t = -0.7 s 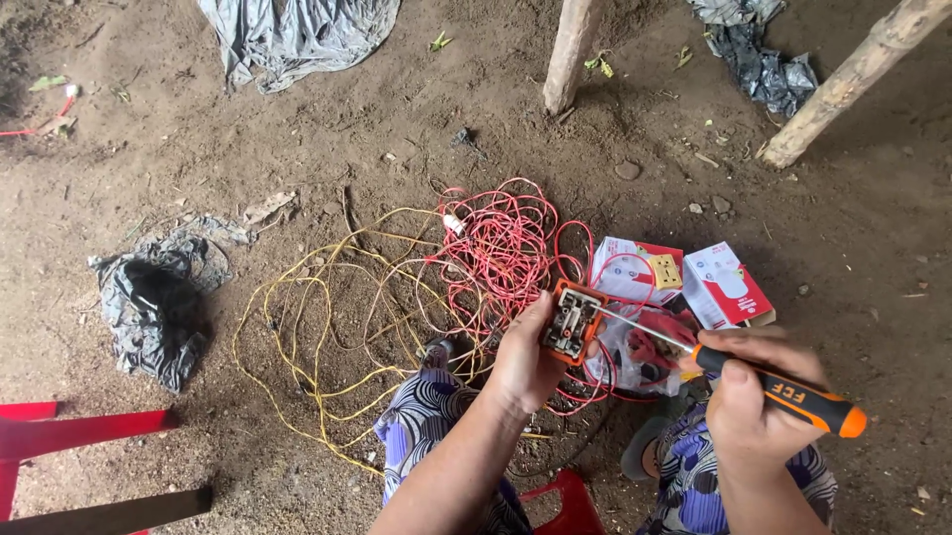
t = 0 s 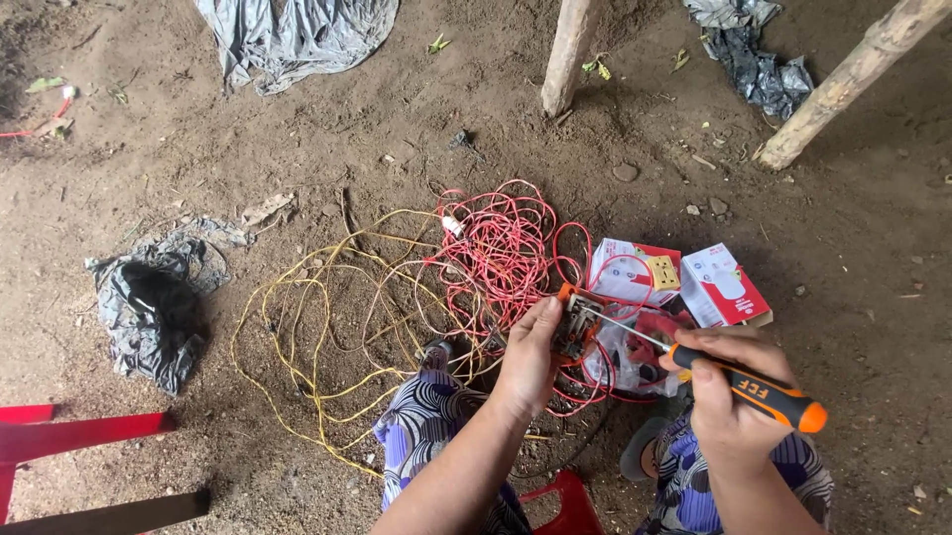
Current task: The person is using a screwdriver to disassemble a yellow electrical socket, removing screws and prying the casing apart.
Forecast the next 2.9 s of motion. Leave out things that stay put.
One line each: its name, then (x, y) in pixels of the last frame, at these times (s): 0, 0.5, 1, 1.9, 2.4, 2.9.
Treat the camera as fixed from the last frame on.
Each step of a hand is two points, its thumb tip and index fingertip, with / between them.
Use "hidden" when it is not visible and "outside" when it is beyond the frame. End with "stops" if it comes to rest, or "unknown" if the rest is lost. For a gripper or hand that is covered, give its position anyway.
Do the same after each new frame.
black and orange screwdriver: (718, 372) (666, 397) (616, 412) (648, 409) (745, 364) (721, 374)
left hand: (558, 302)/(573, 306) (557, 306)/(572, 306) (540, 297)/(561, 301) (556, 305)/(568, 299) (538, 297)/(563, 294) (549, 297)/(570, 300)
right hand: (702, 359)/(708, 341) (640, 387)/(655, 367) (582, 404)/(600, 382) (621, 392)/(633, 374) (740, 350)/(741, 340) (707, 358)/(703, 347)

